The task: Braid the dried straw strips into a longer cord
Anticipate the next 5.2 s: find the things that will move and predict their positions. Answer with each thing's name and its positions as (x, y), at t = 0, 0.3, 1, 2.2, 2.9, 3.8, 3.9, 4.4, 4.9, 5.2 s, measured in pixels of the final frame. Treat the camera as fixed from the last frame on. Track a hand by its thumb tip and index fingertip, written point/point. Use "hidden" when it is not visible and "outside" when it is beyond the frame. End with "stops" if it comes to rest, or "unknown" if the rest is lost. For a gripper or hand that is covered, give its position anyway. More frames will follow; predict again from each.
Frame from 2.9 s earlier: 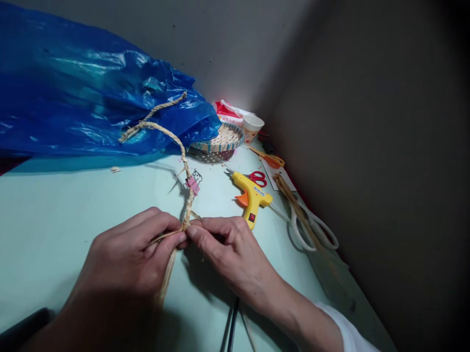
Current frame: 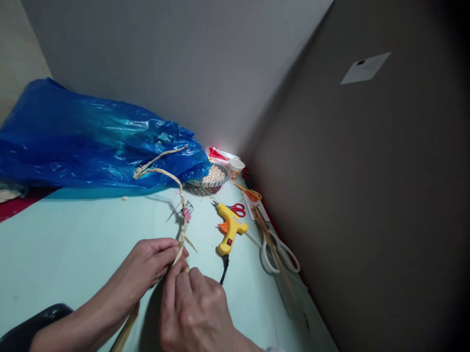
left hand: (189, 248)/(185, 260) (190, 250)/(184, 255) (184, 255)/(182, 250) (172, 265)/(171, 279) (177, 246)/(171, 257) (188, 258)/(176, 269) (187, 255)/(180, 264) (186, 259)/(179, 258) (178, 258)/(170, 257) (167, 265)/(164, 279)
right hand: (163, 296)/(162, 274) (161, 287)/(164, 280) (176, 248)/(174, 259) (178, 248)/(173, 268) (179, 251)/(172, 272) (180, 287)/(176, 279) (170, 295)/(168, 282) (182, 250)/(181, 251) (171, 262)/(172, 283) (177, 255)/(193, 276)

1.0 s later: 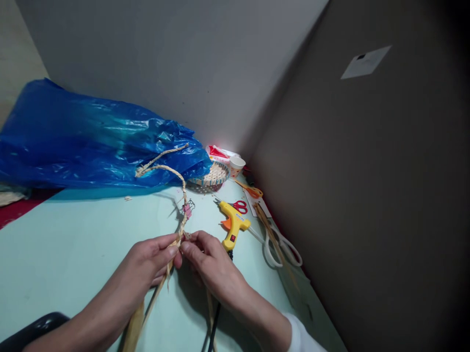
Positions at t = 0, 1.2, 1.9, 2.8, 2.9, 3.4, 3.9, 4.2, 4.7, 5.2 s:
left hand: (190, 251)/(186, 247) (178, 262)/(177, 276) (183, 243)/(176, 254) (194, 255)/(182, 266) (192, 252)/(185, 260) (192, 256)/(184, 255) (184, 255)/(176, 254) (174, 262)/(171, 275) (180, 270)/(175, 294) (174, 245)/(171, 260)
right hand: (181, 246)/(180, 256) (184, 245)/(179, 265) (184, 248)/(179, 269) (186, 283)/(183, 275) (177, 291)/(175, 278) (188, 247)/(187, 248) (177, 259)/(179, 279) (182, 252)/(199, 272) (179, 254)/(183, 277) (180, 250)/(184, 269)

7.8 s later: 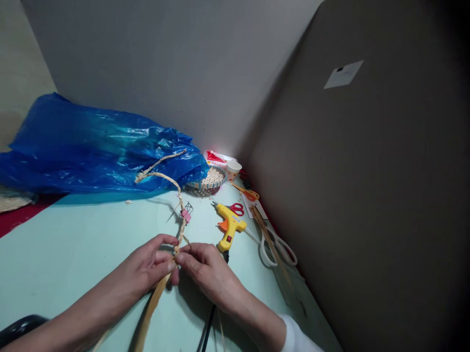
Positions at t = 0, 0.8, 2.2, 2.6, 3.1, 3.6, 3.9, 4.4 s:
left hand: (182, 256)/(179, 246) (186, 260)/(172, 276) (187, 261)/(184, 273) (186, 264)/(180, 275) (189, 264)/(177, 282) (188, 263)/(180, 253) (175, 264)/(169, 277) (178, 274)/(175, 297)
right hand: (176, 256)/(172, 270) (181, 259)/(190, 278) (186, 265)/(182, 278) (180, 287)/(175, 280) (185, 253)/(181, 260) (179, 259)/(175, 263) (179, 262)/(182, 286) (180, 264)/(181, 287)

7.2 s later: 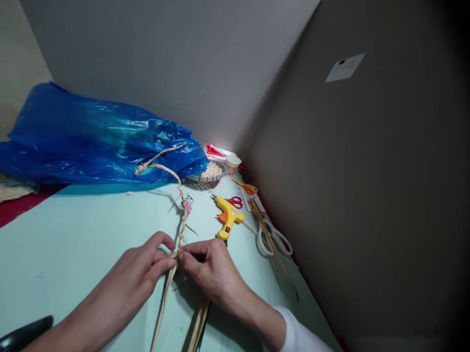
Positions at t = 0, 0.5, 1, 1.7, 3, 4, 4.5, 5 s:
left hand: (180, 253)/(173, 252) (175, 266)/(176, 284) (169, 249)/(162, 274) (187, 248)/(180, 256) (184, 253)/(176, 243) (182, 272)/(173, 291) (191, 258)/(178, 268) (187, 259)/(169, 284)
right hand: (179, 255)/(190, 278) (177, 253)/(181, 278) (176, 249)/(170, 270) (182, 261)/(176, 279) (175, 256)/(178, 280) (168, 259)/(169, 279) (169, 263)/(164, 289) (184, 278)/(176, 283)

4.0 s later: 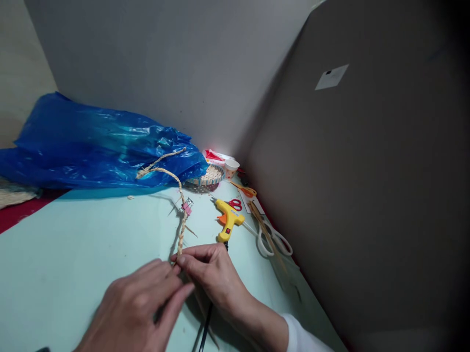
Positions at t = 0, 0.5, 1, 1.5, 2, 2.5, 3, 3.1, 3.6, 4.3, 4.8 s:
left hand: (184, 272)/(176, 292) (192, 258)/(180, 270) (189, 259)/(170, 285) (185, 259)/(181, 270) (188, 264)/(179, 268) (178, 262)/(164, 283) (178, 286)/(178, 300) (177, 292)/(180, 299) (184, 255)/(183, 261) (188, 269)/(172, 289) (185, 263)/(183, 280)
right hand: (171, 258)/(171, 279) (172, 262)/(166, 289) (186, 279)/(178, 284) (166, 305)/(164, 309) (178, 259)/(178, 268) (177, 264)/(176, 279) (176, 264)/(184, 286) (172, 267)/(177, 287) (170, 260)/(166, 283) (182, 273)/(182, 265) (155, 332)/(160, 330)

